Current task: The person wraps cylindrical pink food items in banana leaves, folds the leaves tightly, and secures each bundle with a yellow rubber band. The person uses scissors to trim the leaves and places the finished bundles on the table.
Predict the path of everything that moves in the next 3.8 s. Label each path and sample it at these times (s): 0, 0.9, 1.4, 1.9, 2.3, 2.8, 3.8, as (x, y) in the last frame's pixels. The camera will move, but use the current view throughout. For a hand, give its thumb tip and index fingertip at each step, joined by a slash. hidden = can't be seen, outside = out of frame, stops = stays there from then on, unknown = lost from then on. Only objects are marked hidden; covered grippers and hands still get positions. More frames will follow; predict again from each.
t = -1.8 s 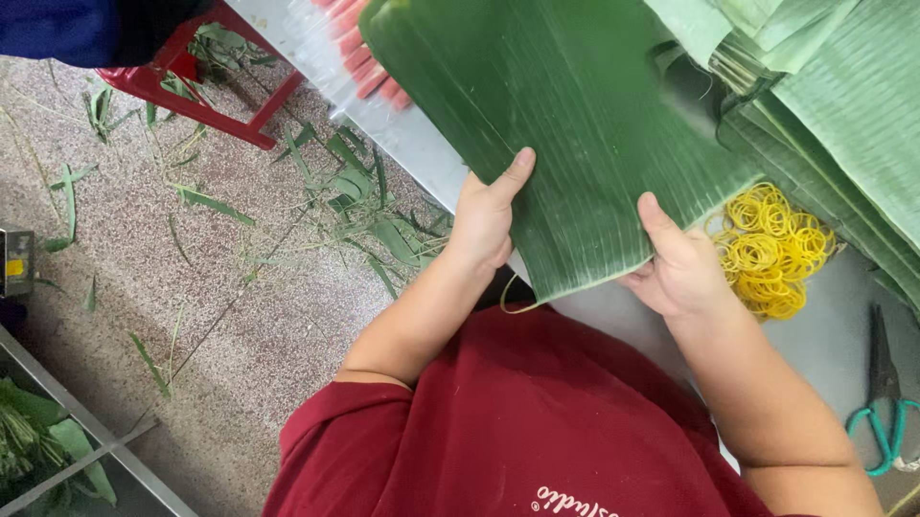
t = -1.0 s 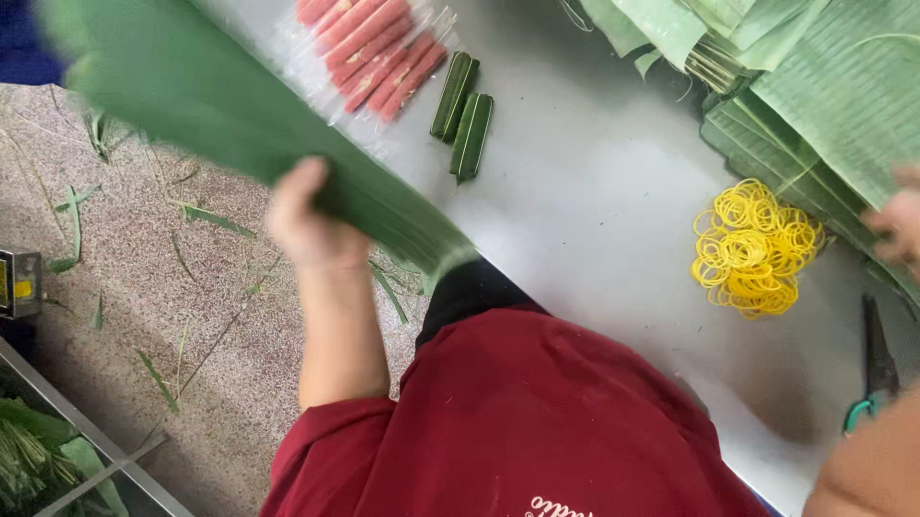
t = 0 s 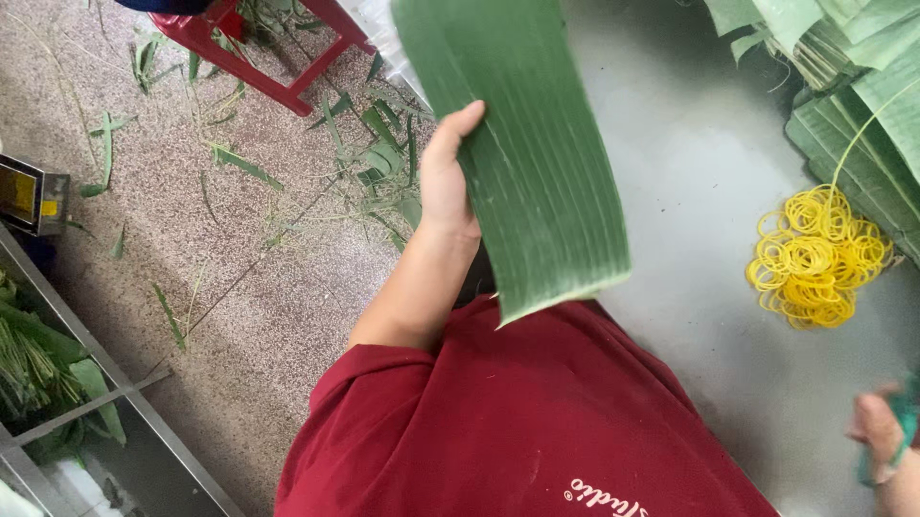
dark green banana leaf sheet: (517, 136) (299, 227) (287, 205) (581, 155) (639, 156) stops
teal-handled scissors: (900, 416) (457, 221) (455, 205) (910, 366) outside stops
left hand: (473, 105)/(515, 98) (373, 214)/(389, 211) (377, 213)/(381, 215) (601, 232)/(633, 143) (672, 223)/(710, 165) (646, 224)/(682, 173) (393, 184)/(365, 143)
right hand: (829, 410)/(837, 372) (455, 226)/(448, 248) (459, 211)/(464, 239) (855, 374)/(869, 375) (910, 337)/(906, 338) outside (514, 262)/(514, 184)

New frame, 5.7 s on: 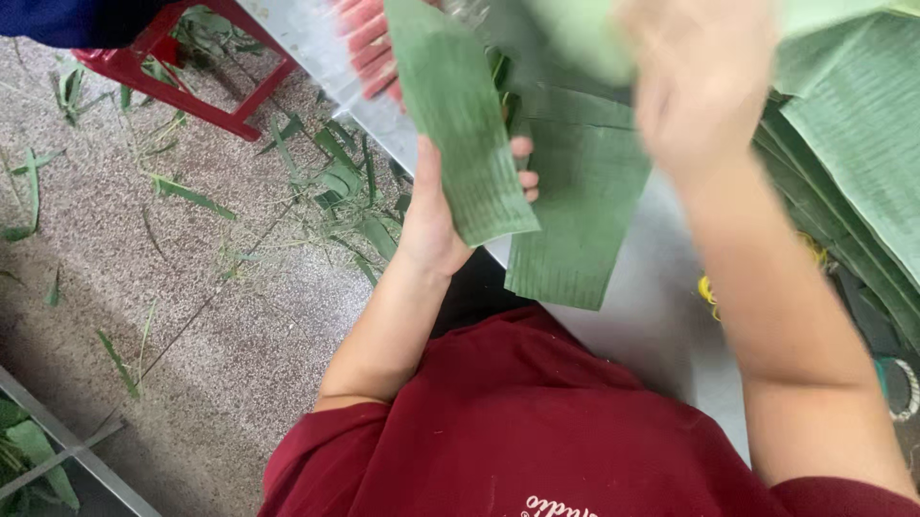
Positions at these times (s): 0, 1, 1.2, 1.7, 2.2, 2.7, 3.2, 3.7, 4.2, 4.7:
large pale green banana leaf: hidden (732, 13) (787, 29) stops
banana leaf wrapper strip: (460, 122) (357, 125) (629, 176) (561, 303) (627, 188) (577, 209) (581, 210) (591, 206) stops
pink roll in clear plastic: (429, 63) (429, 63) (429, 63) (429, 63) (429, 63) (442, 58) (431, 54) (548, 230) (560, 235) (578, 246)
left hand: (436, 144)/(497, 125) (435, 211)/(444, 172) (567, 255)/(582, 245) (590, 274)/(593, 254) (477, 113)/(472, 99) (450, 88)/(431, 77) (426, 72)/(408, 60) (561, 231)/(577, 221) (536, 209)/(547, 204) (531, 236)/(537, 233)

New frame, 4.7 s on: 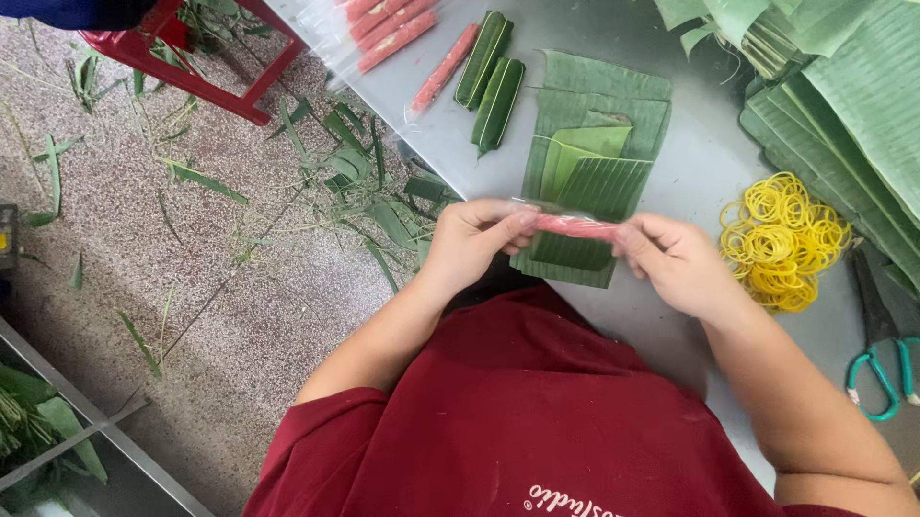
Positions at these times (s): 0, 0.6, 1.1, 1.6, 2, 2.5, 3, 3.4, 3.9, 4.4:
banana leaf wrapper strip: (585, 190) (586, 194) (582, 191) (577, 188) (572, 215) (584, 206) (578, 209) (570, 186) (582, 139) (591, 145)
pink roll in clear plastic: (575, 227) (574, 224) (559, 212) (544, 200) hidden hidden hidden hidden hidden hidden
left hand: (528, 218)/(535, 215) (548, 262)/(559, 224) (558, 240)/(560, 213) (541, 281)/(543, 274) (543, 285)/(566, 256) (571, 219)/(577, 203) (567, 231)/(569, 206) (552, 215)/(552, 188) (566, 159)/(569, 126) (589, 171)/(578, 118)
right hand: (619, 231)/(614, 255) (589, 270)/(587, 226) (587, 240)/(589, 213) (596, 231)/(588, 202) (582, 299)/(578, 225) (592, 229)/(594, 205) (585, 235)/(591, 206) (582, 209)/(581, 174) (599, 167)/(597, 132) (614, 172)/(611, 125)

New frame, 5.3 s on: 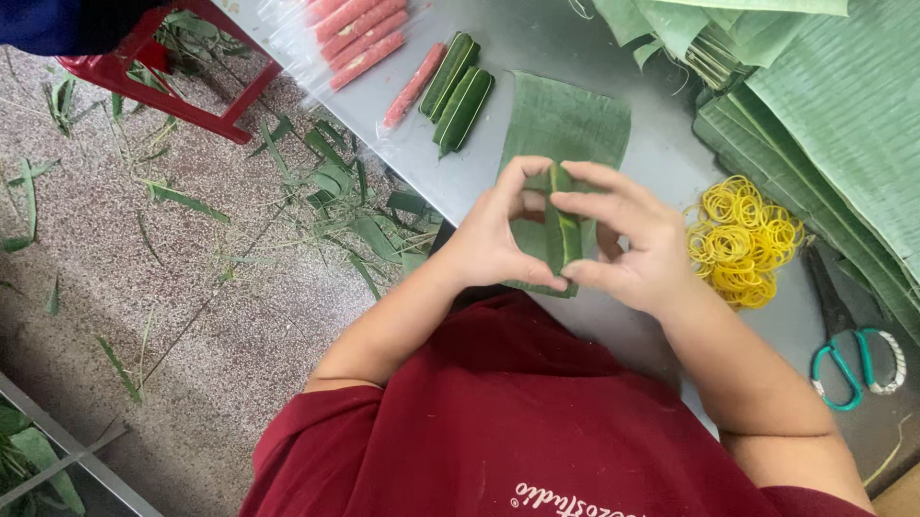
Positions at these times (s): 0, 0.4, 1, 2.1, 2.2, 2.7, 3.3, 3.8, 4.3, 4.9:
banana leaf wrapper strip: (562, 223) (563, 261) (574, 240) (580, 251) (586, 253) (566, 223) (548, 225) (561, 224) (567, 258) (554, 203)
yellow rubber band: hidden hidden hidden hidden (781, 208) (586, 242) (589, 222) (576, 211) (598, 212) (543, 207)
left hand: (564, 283)/(559, 171) (556, 262)/(578, 211) (553, 296)/(566, 199) (573, 298)/(585, 198) (577, 305)/(587, 198) (547, 274)/(570, 179) (508, 258)/(572, 191) (551, 275)/(553, 171) (546, 298)/(567, 201) (555, 255)/(563, 166)
right hand: (559, 265)/(562, 202) (542, 270)/(546, 243) (585, 211)/(584, 177) (794, 213)/(798, 215) (799, 214)/(799, 214) (588, 233)/(589, 224) (631, 206)/(615, 217) (600, 276)/(589, 257) (625, 219)/(602, 219) (554, 263)/(563, 251)

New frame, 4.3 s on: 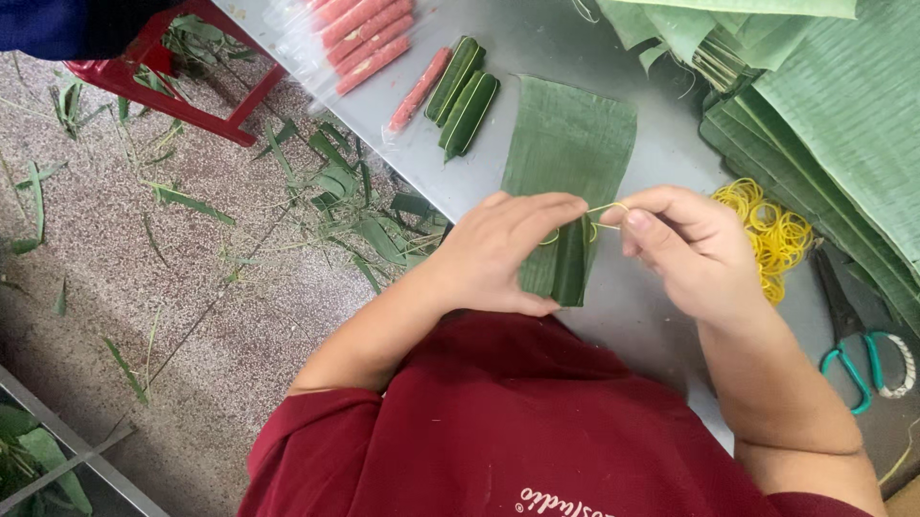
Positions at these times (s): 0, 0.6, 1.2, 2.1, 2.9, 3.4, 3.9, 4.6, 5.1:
large pale green banana leaf: (740, 7) (740, 7) (740, 7) (740, 7) (740, 7) (703, 77) (730, 74) (634, 102) (781, 47)
banana leaf wrapper strip: (572, 258) (559, 203) (558, 254) (495, 182) (474, 128) (460, 95) stops
yellow rubber band: (604, 213) (548, 207) (570, 240) (506, 179) (478, 127) (460, 94) stops
yellow rubber band: (546, 234) (546, 234) (546, 234) (546, 234) (625, 230) hidden hidden hidden hidden
yellow rubber band: (588, 231) (588, 231) (586, 228) (584, 225) (631, 228) hidden hidden hidden hidden
light green banana leaf strip: hidden hidden hidden hidden hidden hidden (381, 90) (466, 100) (203, 137)
left hand: (551, 299)/(572, 201) (560, 255)/(569, 166) (586, 276)/(541, 195) (504, 232)/(494, 124) outside/(557, 12) (597, 210)/(607, 220) (374, 75)/(380, 72) (561, 158)/(571, 135) (253, 124)/(269, 105)
right hand: (631, 220)/(608, 219) (558, 263)/(568, 251) (579, 238)/(565, 185) (588, 235)/(584, 210) (636, 224)/(643, 214) (708, 132)/(681, 117) (726, 141)/(727, 98) (602, 207)/(615, 165) (787, 70)/(762, 67)

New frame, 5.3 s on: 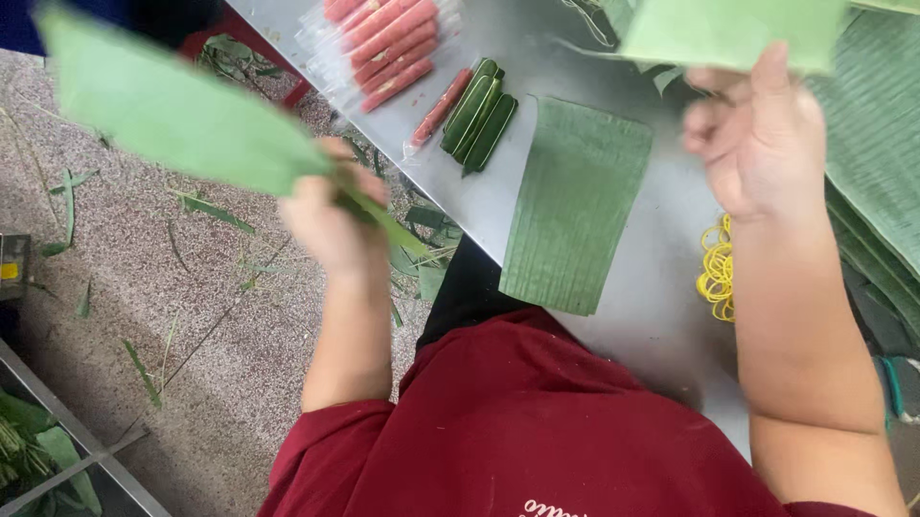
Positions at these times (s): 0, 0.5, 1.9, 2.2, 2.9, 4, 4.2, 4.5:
large pale green banana leaf: (733, 29) (712, 72) stops
pink roll in clear plastic: (441, 108) (441, 108) (441, 108) (450, 104) (550, 236) (601, 227) (598, 228) (591, 222)
light green banana leaf strip: (216, 122) (553, 265) (597, 210) (591, 204) (588, 200) (598, 206) (598, 207) (602, 193)
left hand: (324, 171)/(340, 163) (530, 190)/(567, 181) (535, 318)/(545, 284) (435, 100)/(426, 88) (546, 233)/(559, 218) (573, 276)/(574, 232) (566, 277)/(574, 233) (584, 226)/(573, 210)
right hand: (782, 55)/(732, 52) (551, 326)/(540, 263) (573, 266)/(552, 242) (561, 272)/(550, 243) (592, 252)/(572, 220) (596, 278)/(601, 230) (599, 280)/(601, 232) (604, 233)/(606, 217)

